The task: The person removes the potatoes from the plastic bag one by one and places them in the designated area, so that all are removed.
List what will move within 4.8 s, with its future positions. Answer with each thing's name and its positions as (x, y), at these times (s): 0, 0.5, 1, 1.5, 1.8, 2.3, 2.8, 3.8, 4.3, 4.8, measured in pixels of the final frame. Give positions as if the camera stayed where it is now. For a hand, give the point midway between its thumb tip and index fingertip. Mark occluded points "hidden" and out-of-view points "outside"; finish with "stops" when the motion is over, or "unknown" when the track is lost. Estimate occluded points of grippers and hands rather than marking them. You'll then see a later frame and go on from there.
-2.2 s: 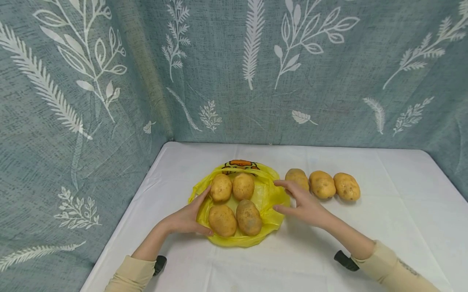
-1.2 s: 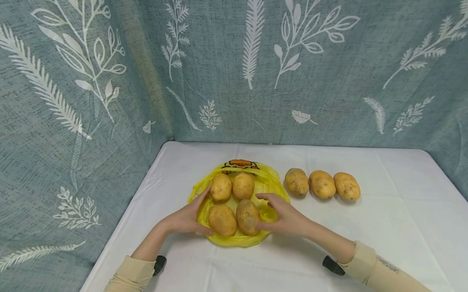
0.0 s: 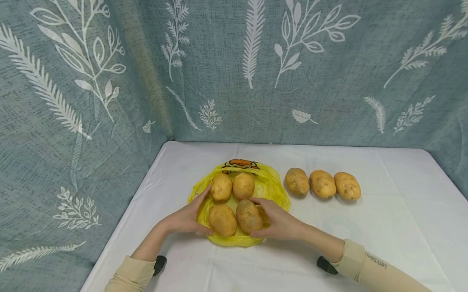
large potato with gray patches: (249, 217) (250, 217) (253, 213) (259, 207) (266, 204) (277, 201) (290, 200) (318, 200) (332, 199) (346, 195)
right hand: (241, 214) (241, 214) (244, 209) (251, 204) (257, 200) (269, 198) (282, 197) (309, 196) (323, 195) (338, 191)

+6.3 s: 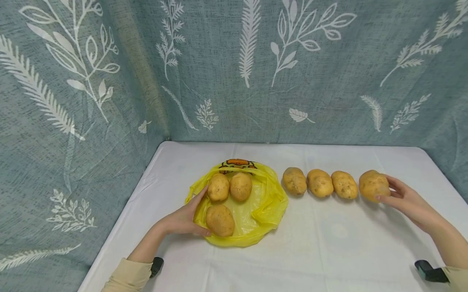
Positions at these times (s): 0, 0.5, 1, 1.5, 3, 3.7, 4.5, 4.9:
right hand: (365, 183) (363, 185) (362, 185) (360, 184) (357, 181) (358, 180) (358, 175) (357, 174)

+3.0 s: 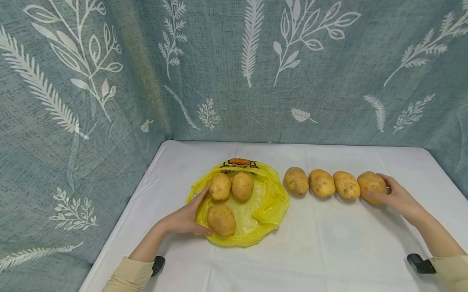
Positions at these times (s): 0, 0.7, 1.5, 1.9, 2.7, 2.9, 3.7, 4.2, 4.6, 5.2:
right hand: (359, 181) (361, 180) (360, 175) (360, 174) (341, 168) (336, 167) (308, 168) (289, 170) (277, 172) (258, 177)

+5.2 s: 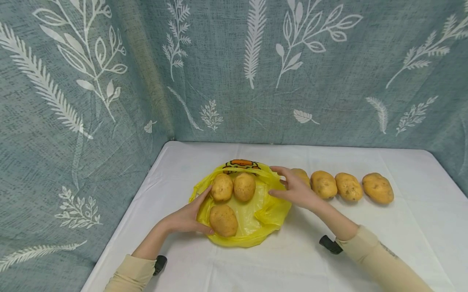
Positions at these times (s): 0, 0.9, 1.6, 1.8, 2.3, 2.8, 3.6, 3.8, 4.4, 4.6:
small round yellow potato: (244, 187) (244, 187) (245, 187) (244, 187) (245, 186) (249, 186) (261, 188) (265, 189) (277, 192) (283, 193)
right hand: (260, 177) (244, 183) (237, 183) (236, 184) (235, 183) (239, 183) (252, 185) (255, 187) (268, 190) (273, 190)

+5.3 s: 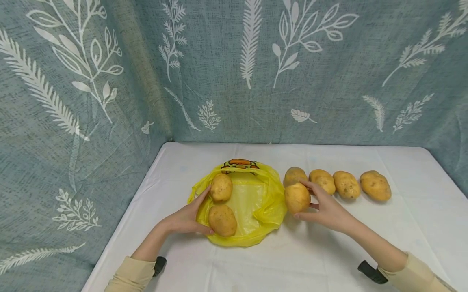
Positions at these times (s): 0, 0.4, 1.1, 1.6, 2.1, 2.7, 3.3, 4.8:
small round yellow potato: (297, 199) (301, 203) (302, 210) stops
right hand: (287, 196) (290, 200) (291, 207) (291, 209) (291, 208) (291, 204) (285, 196) (239, 201)

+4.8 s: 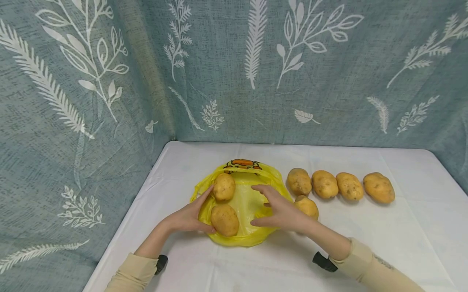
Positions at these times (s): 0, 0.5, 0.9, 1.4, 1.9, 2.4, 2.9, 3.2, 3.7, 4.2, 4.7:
large oval golden-brown potato: (224, 220) (224, 220) (224, 220) (225, 219) (224, 220) (225, 220) (233, 219) (239, 219) (248, 217) (257, 216) (267, 213)
right hand: (242, 201) (229, 206) (221, 210) (217, 215) (216, 217) (217, 217) (224, 216) (230, 216) (239, 215) (248, 213) (260, 211)

